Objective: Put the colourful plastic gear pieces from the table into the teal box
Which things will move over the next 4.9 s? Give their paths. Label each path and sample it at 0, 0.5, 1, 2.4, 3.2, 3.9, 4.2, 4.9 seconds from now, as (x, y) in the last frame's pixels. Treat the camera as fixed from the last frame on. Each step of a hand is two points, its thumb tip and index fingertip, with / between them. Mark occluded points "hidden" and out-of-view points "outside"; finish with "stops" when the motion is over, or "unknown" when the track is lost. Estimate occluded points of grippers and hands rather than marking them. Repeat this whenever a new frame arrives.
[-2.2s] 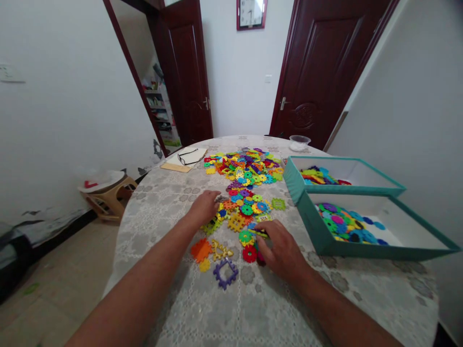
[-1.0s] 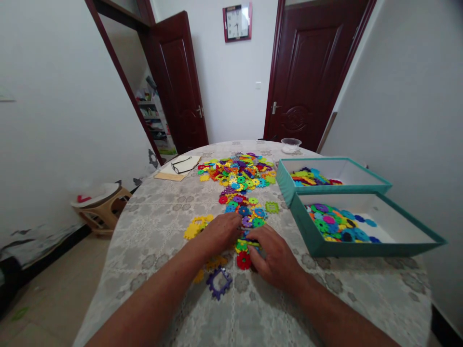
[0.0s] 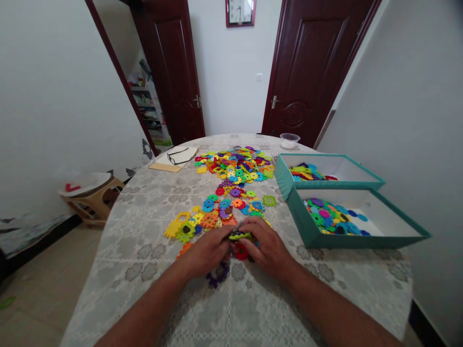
stack of purple, green and yellow gear pieces: (240, 236) (239, 245) (235, 248) (200, 209) (189, 210) (211, 229) (218, 231) (222, 235)
left hand: (231, 245)/(241, 247) (240, 243)/(248, 246) (235, 258)/(247, 243) (198, 219)/(198, 211) (190, 215)/(190, 208) (209, 239)/(214, 233) (212, 244)/(219, 237) (222, 243)/(227, 230)
right hand: (243, 241)/(238, 233) (238, 252)/(228, 236) (237, 254)/(228, 241) (252, 230)/(247, 223) (211, 248)/(217, 250) (229, 222)/(222, 216) (227, 226)/(219, 218) (224, 231)/(225, 222)

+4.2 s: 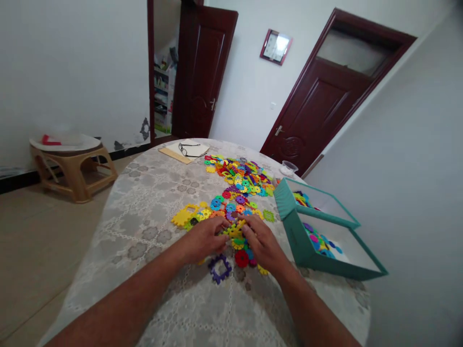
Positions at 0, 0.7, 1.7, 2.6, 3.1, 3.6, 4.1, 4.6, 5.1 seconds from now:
stack of purple, green and yellow gear pieces: (234, 229) (235, 234) (261, 225) (272, 195) hidden hidden hidden hidden hidden
purple square frame gear piece: (220, 268) (220, 268) (220, 268) (220, 268) (220, 268) (220, 268) (220, 266) (228, 255) (228, 255)
left hand: (227, 240)/(232, 235) (236, 241)/(238, 231) (235, 236)/(235, 230) (228, 228)/(230, 210) (197, 236)/(201, 214) (208, 245)/(209, 214) (219, 234)/(219, 215) (206, 219)/(216, 205) (203, 210)/(205, 197)
right hand: (246, 226)/(237, 217) (238, 231)/(237, 223) (259, 227)/(259, 217) (270, 194)/(268, 185) unknown

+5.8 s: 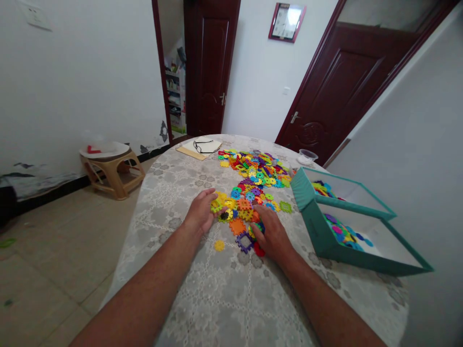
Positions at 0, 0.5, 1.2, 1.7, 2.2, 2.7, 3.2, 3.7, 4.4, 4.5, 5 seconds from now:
stack of yellow and orange gear pieces: (250, 215) (245, 209) (258, 203) (241, 214) (240, 215) (239, 217) (246, 213) (247, 214) (244, 214) (244, 218) (318, 181)
left hand: (219, 197)/(218, 191) (218, 200)/(216, 189) (230, 212)/(231, 197) (238, 214)/(239, 202) (236, 222)/(242, 199) (233, 223)/(241, 198) (222, 206)/(229, 197) (222, 208)/(224, 208) (235, 216)/(235, 221) (236, 217)/(236, 222) (228, 221)/(232, 210)
right hand: (254, 226)/(252, 207) (245, 217)/(243, 204) (258, 204)/(261, 212) (246, 211)/(247, 214) (243, 218)/(238, 211) (240, 223)/(236, 212) (246, 217)/(246, 209) (249, 219)/(247, 211) (246, 223)/(242, 205) (245, 226)/(240, 212) (315, 183)/(315, 177)

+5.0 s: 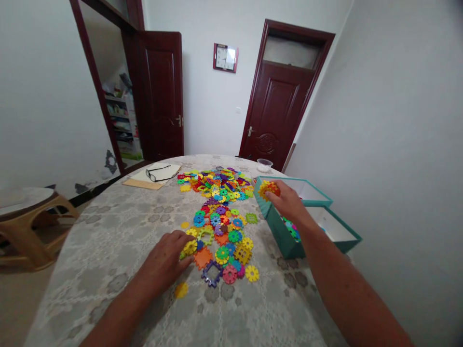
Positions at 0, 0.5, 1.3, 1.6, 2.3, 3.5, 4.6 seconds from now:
stack of yellow, orange and purple gear pieces: hidden hidden (242, 255) (236, 249) (235, 250) (237, 247) (218, 259)
purple square frame gear piece: (213, 274) (213, 274) (213, 274) (213, 274) (208, 289) (207, 288) (210, 260)
left hand: (191, 256)/(195, 242) (182, 282)/(186, 244) (187, 287)/(199, 254) (197, 271)/(206, 254) (210, 279)/(211, 274) (210, 310)/(219, 267) (213, 268)/(221, 258)
right hand: (267, 192)/(267, 186) (276, 187)/(279, 182) (245, 265)/(239, 254) (236, 254)/(234, 251) (238, 251)/(234, 247) (240, 248)/(239, 246) (229, 262)/(223, 256)

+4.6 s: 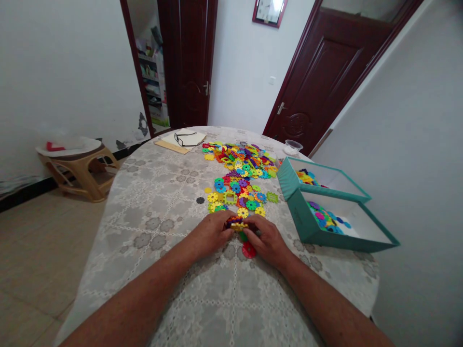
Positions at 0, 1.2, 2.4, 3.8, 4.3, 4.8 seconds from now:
right hand: (247, 230)/(242, 224) (258, 211)/(258, 209) (261, 210)/(262, 207) (261, 212)/(261, 204) (261, 213)/(262, 206) (259, 214)/(258, 204)

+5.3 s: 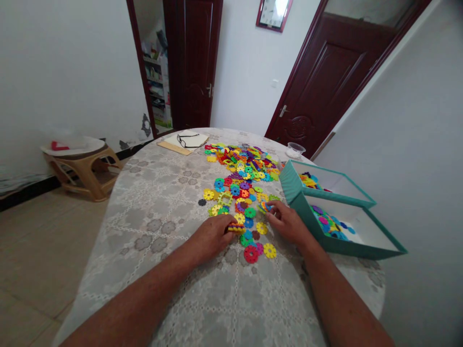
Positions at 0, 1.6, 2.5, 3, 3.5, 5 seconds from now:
stack of yellow, orange and purple gear pieces: (236, 228) (240, 227) (317, 172) (308, 182) stops
left hand: (233, 233)/(238, 231) (232, 232)/(238, 229) (211, 226)/(216, 207) (212, 222)/(218, 214) (218, 223)/(224, 211) (214, 218)/(227, 209)
right hand: (267, 214)/(265, 207) (244, 232)/(237, 226) (313, 174)/(313, 167) (298, 182)/(294, 176) (235, 224)/(232, 207) (246, 220)/(243, 219)

